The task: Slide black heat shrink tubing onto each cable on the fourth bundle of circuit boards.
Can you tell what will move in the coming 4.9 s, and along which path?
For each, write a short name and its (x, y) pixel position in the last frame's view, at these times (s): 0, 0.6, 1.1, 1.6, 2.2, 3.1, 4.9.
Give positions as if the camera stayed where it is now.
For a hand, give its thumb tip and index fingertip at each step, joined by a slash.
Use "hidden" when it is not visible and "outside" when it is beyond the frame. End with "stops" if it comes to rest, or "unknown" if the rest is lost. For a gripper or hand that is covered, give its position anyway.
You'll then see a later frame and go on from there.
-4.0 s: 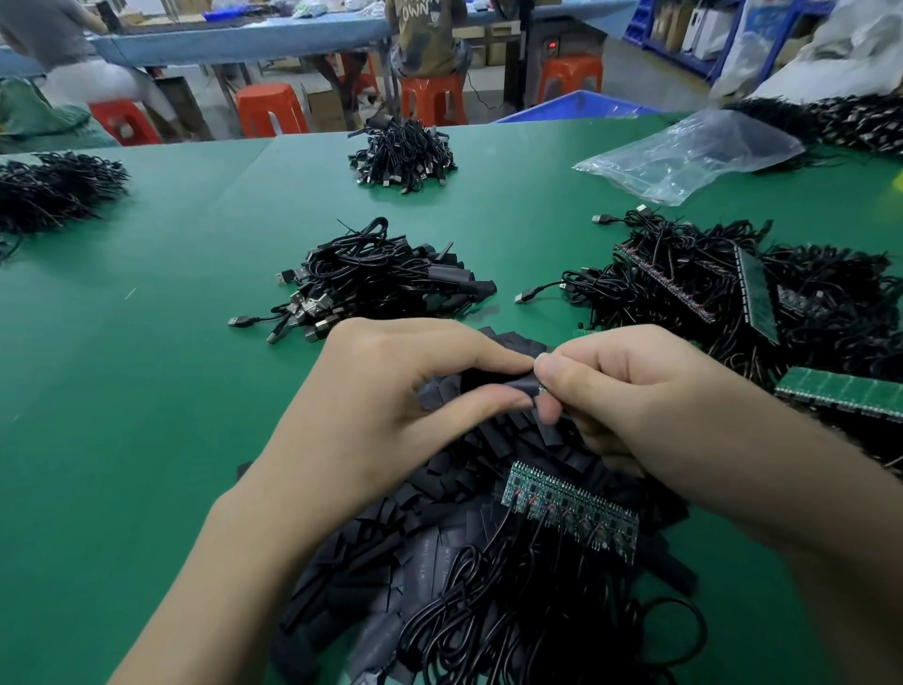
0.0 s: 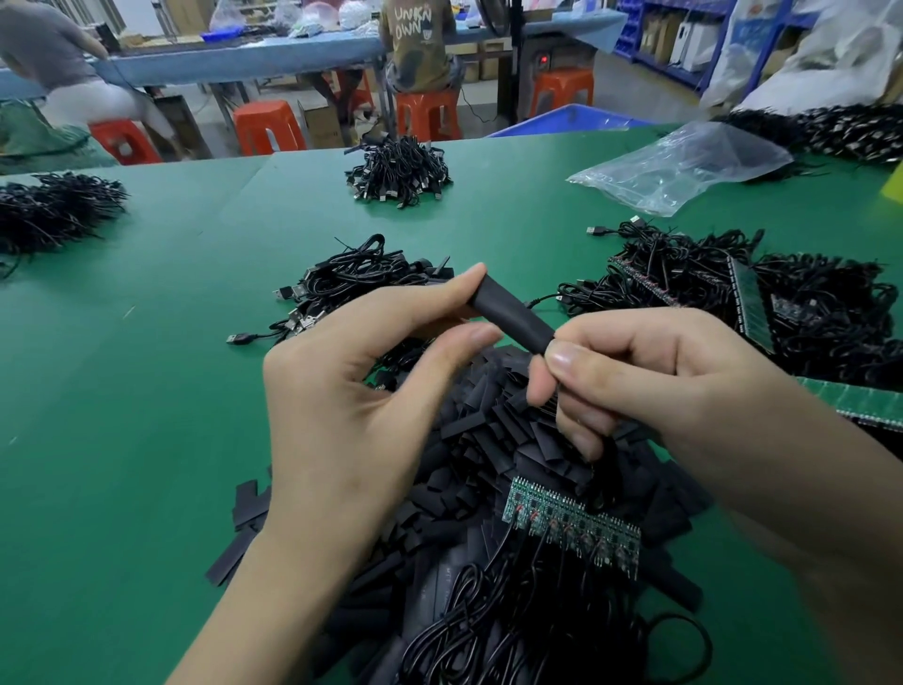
black USB cable with small circuit board: (562, 359) (559, 384) (395, 238) hidden hidden hidden hidden
black heat shrink tube: (512, 315) (583, 239) (449, 220) hidden hidden hidden hidden
circuit board strip with bundled cables: (571, 528) (571, 528) (571, 528) (571, 528) (579, 519) (581, 576) (587, 532)
black USB cable with small circuit board: hidden hidden hidden hidden (533, 501) (512, 471) (563, 396)
left hand: (479, 325)/(481, 283) (575, 422)/(585, 386) (410, 248)/(404, 214) (536, 451)/(527, 438) (534, 535)/(533, 486) (516, 444)/(506, 423) unknown
right hand: (550, 356)/(536, 416) (581, 308)/(549, 337) (581, 301)/(569, 283) (602, 330)/(597, 341) (521, 537)/(568, 525) (526, 616)/(493, 543) (568, 388)/(600, 450)

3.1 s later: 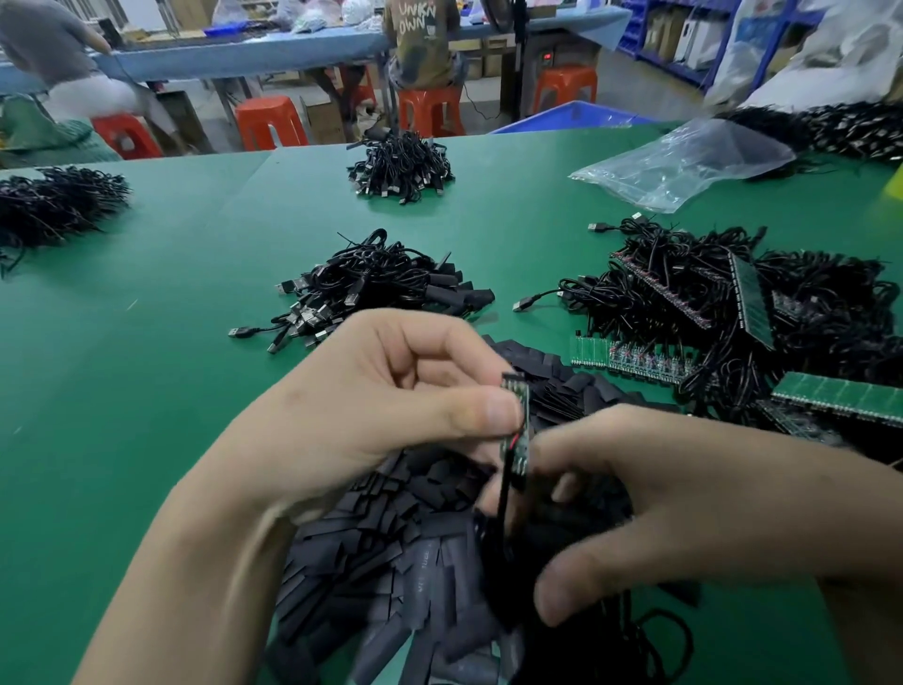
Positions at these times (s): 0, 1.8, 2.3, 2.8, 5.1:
circuit board strip with bundled cables: (578, 565) (585, 528) stops
black USB cable with small circuit board: (511, 459) (563, 387) (561, 380) (566, 380) (565, 367)
black heat shrink tube: hidden hidden (508, 382) (518, 378) (520, 361)
right hand: (523, 602)/(492, 531) (567, 380)/(598, 442) (566, 385)/(585, 437) (566, 381)/(583, 440) (565, 355)/(550, 399)

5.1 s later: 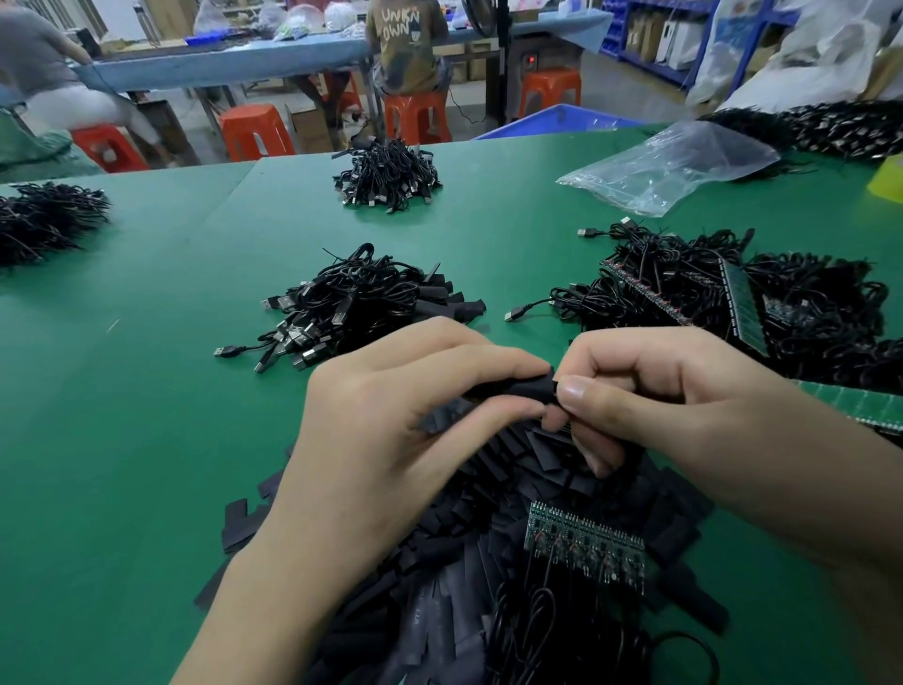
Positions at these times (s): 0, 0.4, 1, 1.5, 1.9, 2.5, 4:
circuit board strip with bundled cables: (586, 548) (586, 548) (586, 548) (586, 548) (586, 548) (586, 548) (605, 560)
black USB cable with small circuit board: (560, 394) (561, 395) (578, 397) (592, 388) (496, 307) hidden hidden
black heat shrink tube: (514, 388) (513, 386) (520, 333) (554, 269) (543, 227) hidden hidden
right hand: (560, 382)/(546, 427) (560, 385)/(546, 428) (563, 353)/(532, 400) (583, 316)/(557, 359) (670, 260)/(638, 251) (687, 255)/(675, 263) (535, 545)/(596, 558)

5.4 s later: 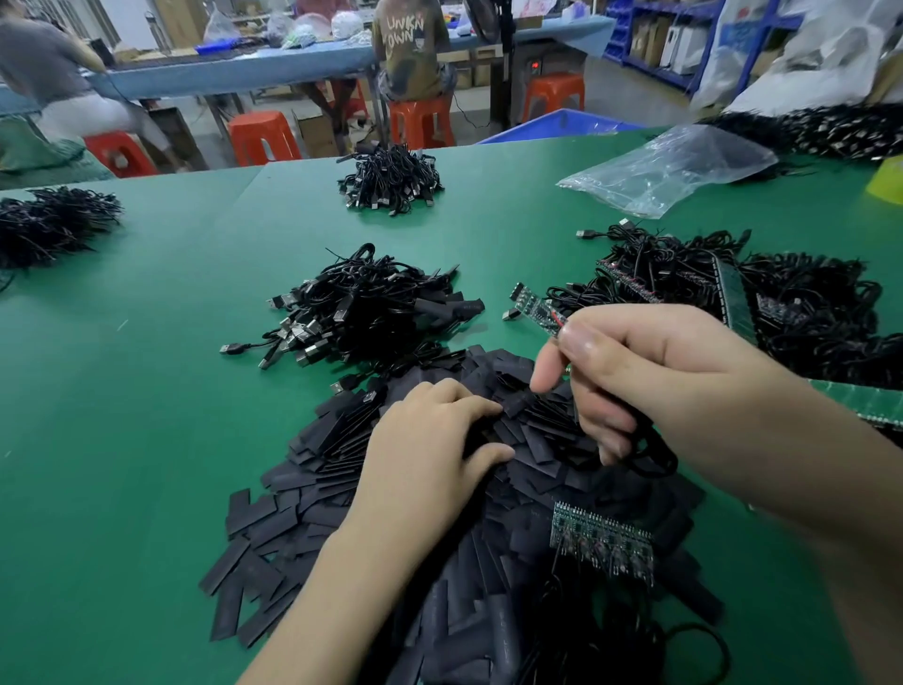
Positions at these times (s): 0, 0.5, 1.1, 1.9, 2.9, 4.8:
black USB cable with small circuit board: (553, 319) (550, 340) (579, 320) (548, 359) (534, 366) (537, 381)
black heat shrink tube: hidden (449, 409) (515, 361) (482, 360) (480, 371) (497, 382)
left hand: (522, 443)/(506, 400) (502, 425)/(494, 371) (544, 406)/(518, 327) (500, 376)/(505, 331) (504, 388)/(503, 351) (514, 394)/(521, 362)
right hand: (562, 328)/(536, 395) (549, 355)/(543, 414) (528, 343)/(549, 380) (557, 333)/(605, 385) (539, 354)/(583, 400) (528, 366)/(531, 413)

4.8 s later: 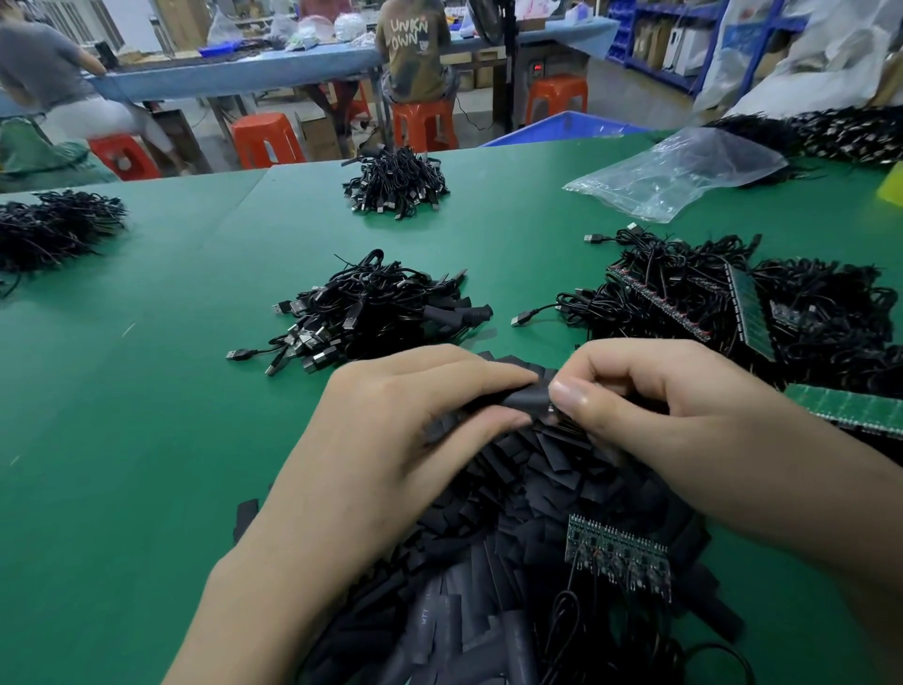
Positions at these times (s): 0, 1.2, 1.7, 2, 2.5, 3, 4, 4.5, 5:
circuit board strip with bundled cables: (618, 558) (618, 558) (618, 558) (618, 558) (618, 558) (618, 558) (625, 562) (650, 547) (613, 463)
black USB cable with small circuit board: (559, 397) (560, 381) (580, 373) (574, 381) (609, 385) (485, 326) hidden hidden hidden
black heat shrink tube: (516, 397) (510, 382) (521, 342) (524, 343) (570, 257) (491, 251) hidden hidden hidden
left hand: (535, 409)/(541, 376) (524, 390)/(533, 343) unknown
right hand: (551, 381)/(552, 429) (559, 385)/(544, 410) (566, 358)/(537, 383) (546, 363)/(541, 403) (608, 313)/(576, 331) (665, 282)/(661, 302) (624, 363)/(609, 366) (577, 422)/(593, 444) (551, 454)/(556, 471)

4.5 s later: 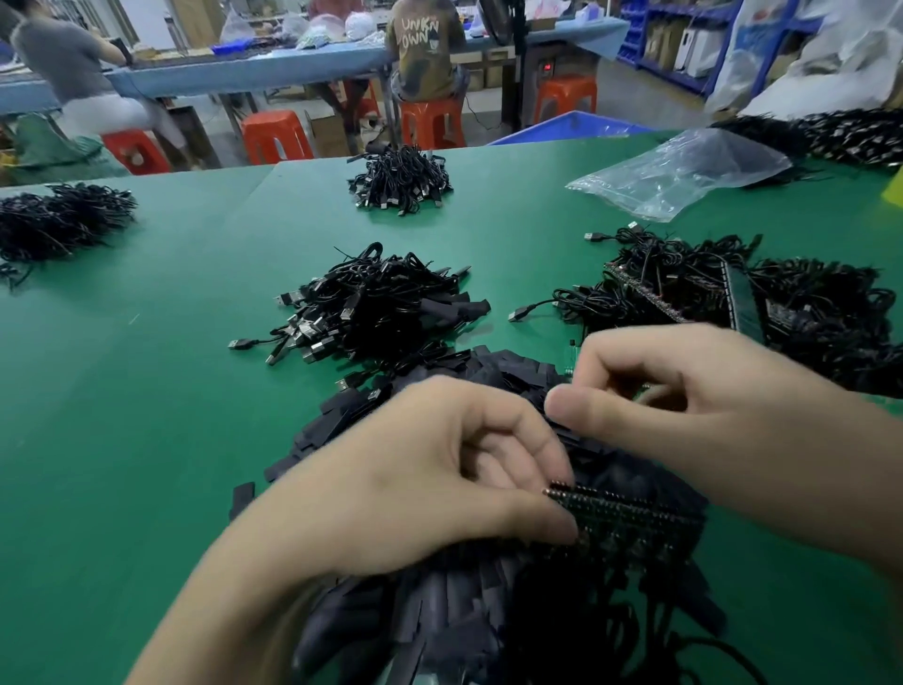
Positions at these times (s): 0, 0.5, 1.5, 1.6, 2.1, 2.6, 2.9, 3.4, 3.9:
circuit board strip with bundled cables: (621, 527) (581, 442) (612, 565) (573, 573) (561, 497) stops
black USB cable with small circuit board: hidden (506, 442) (481, 412) (493, 409) (526, 368) (580, 274) (563, 300) (520, 351) (501, 368)
black heat shrink tube: hidden hidden hidden hidden hidden hidden (474, 424) (488, 406) (504, 424)
left hand: (565, 545)/(565, 504) (518, 453)/(520, 443) (488, 391)/(514, 377) (515, 420)/(522, 386) (540, 362)/(522, 360) (523, 434)/(507, 403) (495, 422)/(490, 394) (469, 418)/(488, 392) (487, 419)/(505, 440)
right hand: (546, 400)/(569, 427) (522, 431)/(530, 451) (538, 596)/(573, 588) (513, 623)/(541, 604) (521, 397)/(528, 425) (597, 300)/(611, 362) (591, 301)/(583, 372) (512, 417)/(513, 389) (498, 413)/(522, 412)

